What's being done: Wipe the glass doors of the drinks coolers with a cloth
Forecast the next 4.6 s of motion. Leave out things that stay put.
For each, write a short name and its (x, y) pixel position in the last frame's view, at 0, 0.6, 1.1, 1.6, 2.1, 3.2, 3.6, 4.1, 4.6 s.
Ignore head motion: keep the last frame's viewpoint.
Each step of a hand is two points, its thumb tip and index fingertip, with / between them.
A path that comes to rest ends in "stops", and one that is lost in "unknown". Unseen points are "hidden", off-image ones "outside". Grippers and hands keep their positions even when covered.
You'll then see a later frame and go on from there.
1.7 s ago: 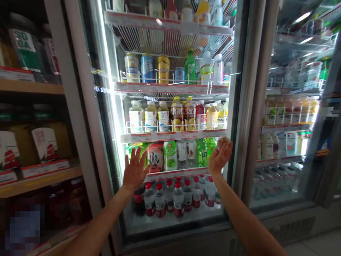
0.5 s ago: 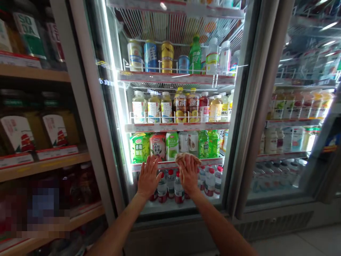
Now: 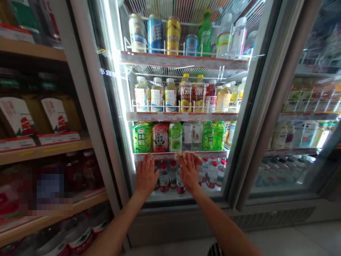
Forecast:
small beige-pink cleaning cloth: (186, 157) (170, 160) (144, 160) (153, 163) (185, 154) (225, 178) (227, 175) (211, 171) (183, 165)
left hand: (158, 169)/(155, 157) (140, 177)/(136, 164) (124, 186)/(119, 172) (125, 191)/(121, 177) (156, 187)/(155, 173) (180, 187)/(182, 173) (181, 183)/(183, 170) (174, 185)/(175, 171) (157, 178)/(155, 164)
right hand: (184, 168)/(181, 158) (172, 167)/(164, 160) (148, 170)/(136, 163) (157, 175)/(146, 167) (182, 167)/(179, 157) (217, 181)/(220, 171) (219, 178)/(224, 168) (208, 178)/(208, 167) (183, 173)/(178, 162)

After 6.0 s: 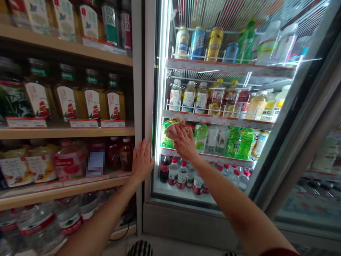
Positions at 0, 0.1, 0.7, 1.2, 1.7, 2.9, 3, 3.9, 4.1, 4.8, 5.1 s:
small beige-pink cleaning cloth: (176, 131) (183, 133) (218, 152) (253, 144) (276, 138) (229, 117) (253, 101) (251, 89) (274, 86) (245, 60) (279, 46)
left hand: (153, 156)/(150, 144) (156, 157)/(154, 144) (190, 157)/(190, 144) (210, 152)/(212, 138) (217, 147)/(218, 134) (191, 129)/(191, 116) (188, 128)/(188, 115) (193, 113)/(194, 99) (200, 99)/(199, 84) (195, 84)/(191, 67) (189, 77)/(184, 60)
right hand: (175, 145)/(171, 133) (181, 148)/(178, 135) (218, 159)/(214, 148) (244, 154)/(245, 142) (261, 147)/(269, 136) (224, 126)/(223, 113) (234, 114)/(239, 101) (243, 96)/(253, 78) (256, 91)/(265, 76) (237, 71)/(241, 55) (260, 55)/(274, 40)

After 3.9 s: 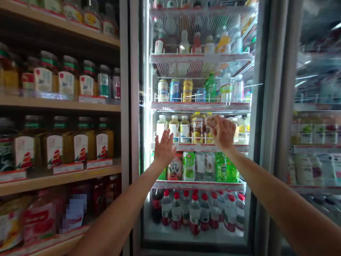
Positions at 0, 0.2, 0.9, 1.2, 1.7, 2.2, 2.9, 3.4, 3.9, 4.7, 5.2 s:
small beige-pink cleaning cloth: (217, 124) (233, 121) (207, 103) (228, 94) (209, 101) (242, 124) (255, 149) (247, 161) (236, 163) (231, 177) (209, 182)
left hand: (175, 147)/(174, 134) (178, 135)/(176, 122) (173, 122)/(168, 110) (167, 117)/(162, 106) (167, 119)/(162, 106) (183, 139)/(181, 126) (197, 154)/(199, 142) (195, 170)/(199, 159) (197, 171)/(199, 159) (194, 187)/(196, 174) (185, 189)/(186, 176)
right hand: (213, 129)/(217, 116) (222, 124)/(225, 113) (204, 111)/(204, 100) (217, 99)/(224, 90) (202, 109)/(204, 98) (234, 127)/(238, 118) (240, 153)/(246, 143) (235, 166)/(239, 155) (228, 168)/(237, 156) (224, 184)/(227, 174) (211, 190)/(209, 179)

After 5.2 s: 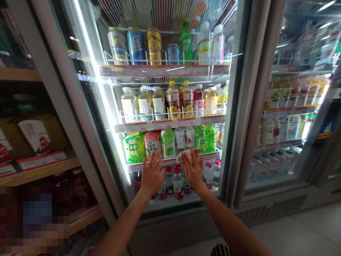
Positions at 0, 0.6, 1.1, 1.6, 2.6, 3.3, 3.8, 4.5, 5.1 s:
small beige-pink cleaning cloth: (187, 156) (181, 147) (164, 138) (119, 156) (145, 83) (183, 94) (222, 71) (173, 82) (220, 70)
left hand: (162, 168)/(162, 155) (145, 167)/(140, 154) (125, 168)/(117, 156) (107, 171)/(97, 158) (107, 116)/(98, 100) (133, 100)/(126, 84) (134, 100)/(126, 83) (136, 98)/(125, 80) (137, 100)/(125, 81)
right hand: (189, 163)/(187, 154) (179, 156)/(175, 146) (162, 151)/(157, 141) (124, 160)/(110, 154) (147, 100)/(136, 85) (185, 104)/(178, 91) (210, 79)/(215, 66) (178, 91)/(172, 78) (213, 76)/(217, 63)

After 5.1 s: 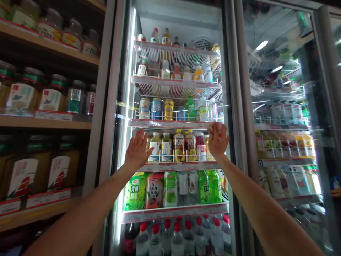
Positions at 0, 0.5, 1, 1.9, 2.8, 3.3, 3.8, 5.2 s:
small beige-pink cleaning cloth: (216, 130) (219, 111) (201, 96) (167, 73) (189, 68) (180, 70) (169, 64) (169, 51)
left hand: (153, 147)/(147, 134) (142, 119)/(134, 107) (141, 97)/(133, 84) (127, 87)/(124, 72) (149, 70)/(144, 58) (149, 70)/(144, 54) (149, 70)/(144, 56) (169, 53)/(168, 45)
right hand: (211, 134)/(213, 125) (212, 116)/(218, 106) (196, 99)/(204, 89) (163, 80)/(166, 69) (190, 74)/(192, 63) (181, 75)/(179, 66) (172, 70)/(169, 60) (195, 57)/(201, 48)

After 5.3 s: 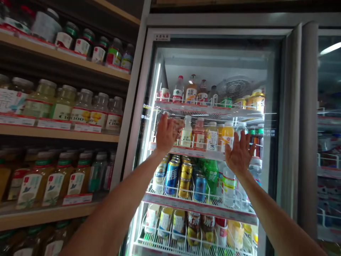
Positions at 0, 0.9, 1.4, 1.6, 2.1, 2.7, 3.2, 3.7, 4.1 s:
small beige-pink cleaning cloth: (173, 127) (159, 122) (161, 127) (191, 149) (195, 162) (153, 140) (170, 123) (202, 131) (196, 133)
left hand: (178, 129)/(175, 119) (168, 125)/(169, 116) (171, 130)/(169, 120) (190, 153)/(196, 142) (193, 169)/(200, 160) (161, 145)/(162, 135) (178, 130)/(177, 118) (205, 138)/(211, 128) (197, 145)/(203, 135)
right hand: (227, 144)/(237, 133) (224, 147)/(230, 135) (225, 147)/(231, 135) (224, 147)/(230, 135) (225, 148)/(231, 135) stops

